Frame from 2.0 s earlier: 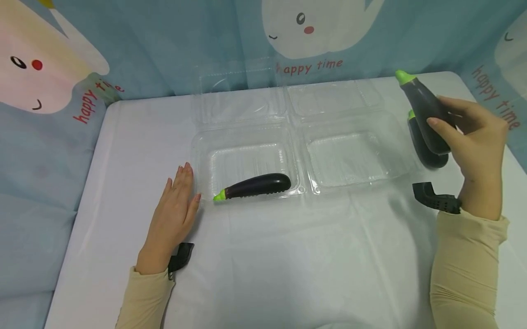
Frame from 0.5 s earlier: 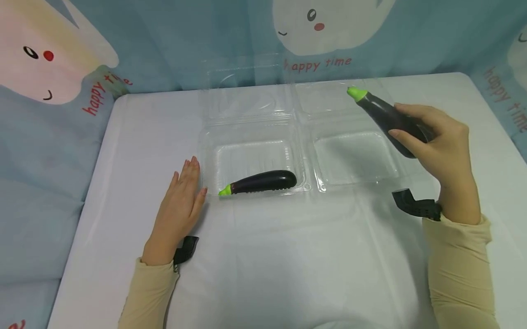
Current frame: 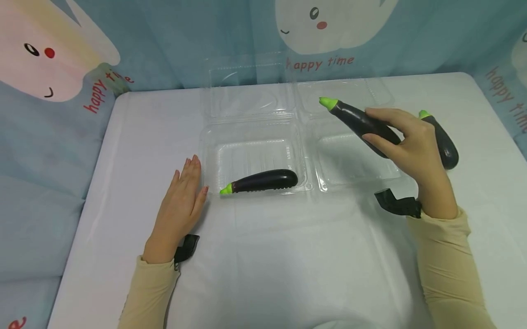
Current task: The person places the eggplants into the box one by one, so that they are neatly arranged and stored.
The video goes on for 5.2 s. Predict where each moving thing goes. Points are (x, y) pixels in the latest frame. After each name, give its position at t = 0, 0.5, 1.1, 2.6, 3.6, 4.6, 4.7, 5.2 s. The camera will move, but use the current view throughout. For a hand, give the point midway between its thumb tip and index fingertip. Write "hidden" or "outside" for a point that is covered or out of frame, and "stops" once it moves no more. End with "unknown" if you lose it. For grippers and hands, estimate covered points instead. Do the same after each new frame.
dark purple toy eggplant with green stem: (362, 124) (339, 129) (314, 133) (257, 158) (255, 164) (262, 158) stops
right hand: (365, 126) (341, 130) (316, 136) (259, 159) (254, 161) (267, 153) (270, 150) (292, 114)

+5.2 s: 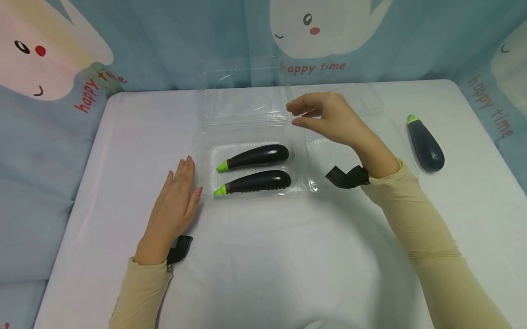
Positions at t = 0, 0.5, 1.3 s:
right hand: (286, 115) (295, 94) unknown

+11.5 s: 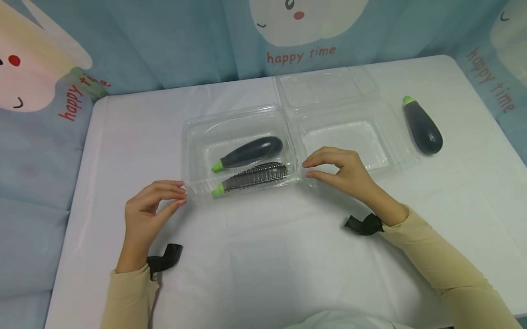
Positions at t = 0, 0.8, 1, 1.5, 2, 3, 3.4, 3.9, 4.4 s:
left hand: (175, 204) (179, 197) (177, 193) (183, 195) (186, 199) (187, 200) (186, 195) (183, 194) (190, 204)
right hand: (302, 173) (300, 174) (299, 175) (300, 175) (300, 175) (300, 175) (300, 175) (301, 172) (311, 164)

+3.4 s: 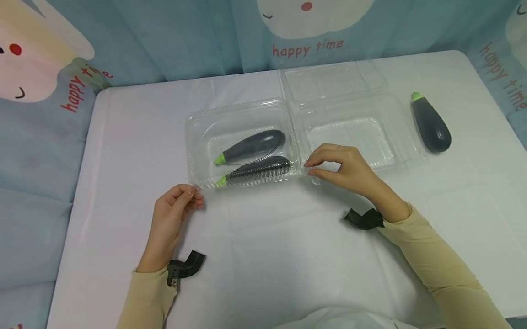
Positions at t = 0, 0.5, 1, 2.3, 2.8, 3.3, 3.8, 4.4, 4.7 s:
left hand: (189, 191) (186, 190) (193, 200) (320, 195) (320, 187) stops
right hand: (305, 172) (306, 169) (317, 161) (395, 122) (420, 114) (445, 105) (442, 112) (432, 115) (434, 114)

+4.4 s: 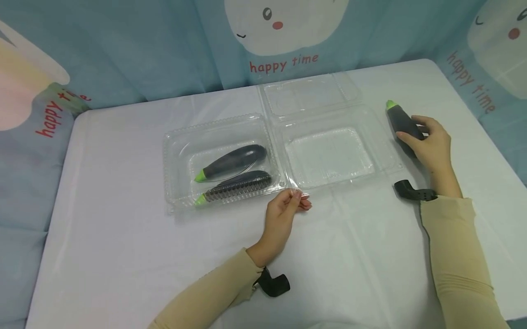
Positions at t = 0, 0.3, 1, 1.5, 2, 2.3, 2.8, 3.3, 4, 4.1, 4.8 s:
dark purple toy eggplant with green stem: (405, 129) (407, 126) (407, 115) (392, 113) (371, 122) (361, 128) (349, 136) (339, 148) (331, 160) (330, 161) (327, 162)
right hand: (406, 122) (407, 120) (406, 112) (394, 112) (372, 124) (363, 130) (351, 141) (343, 150) (332, 162) stops

